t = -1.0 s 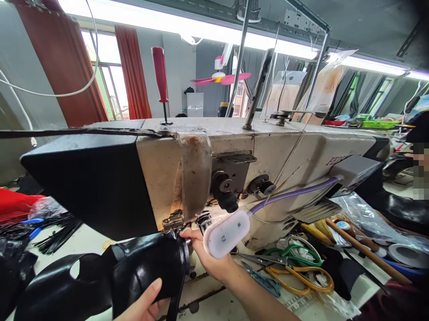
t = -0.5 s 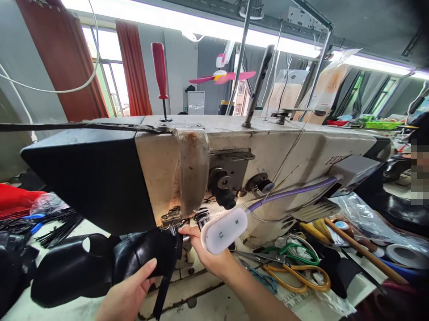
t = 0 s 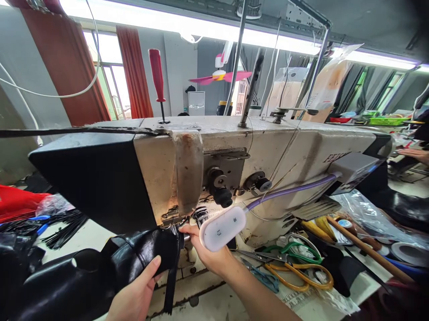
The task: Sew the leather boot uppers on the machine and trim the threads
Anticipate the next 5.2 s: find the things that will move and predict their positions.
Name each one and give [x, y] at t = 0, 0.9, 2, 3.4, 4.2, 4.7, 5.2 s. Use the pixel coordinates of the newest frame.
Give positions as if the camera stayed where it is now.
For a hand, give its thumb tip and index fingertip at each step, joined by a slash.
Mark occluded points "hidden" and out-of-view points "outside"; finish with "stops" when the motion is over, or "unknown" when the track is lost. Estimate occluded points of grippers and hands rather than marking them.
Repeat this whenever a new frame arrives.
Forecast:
black leather boot upper: [117, 272] [109, 278] [25, 237] hidden hidden hidden hidden
black leather boot upper: hidden hidden hidden outside outside outside [165, 297]
right hand: [193, 235]/[182, 233] [191, 233]/[181, 229] [203, 246]/[194, 232] unknown

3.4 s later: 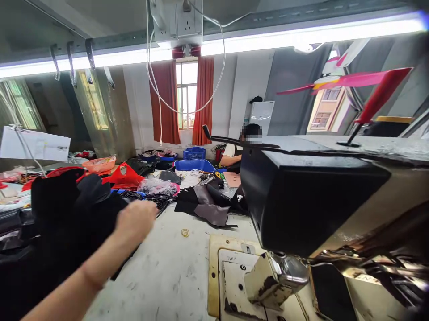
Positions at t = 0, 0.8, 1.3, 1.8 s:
black leather boot upper: [101, 227] [163, 234] outside outside
left hand: [155, 213]/[150, 214] [154, 202]/[152, 203] outside [300, 299]/[283, 283]

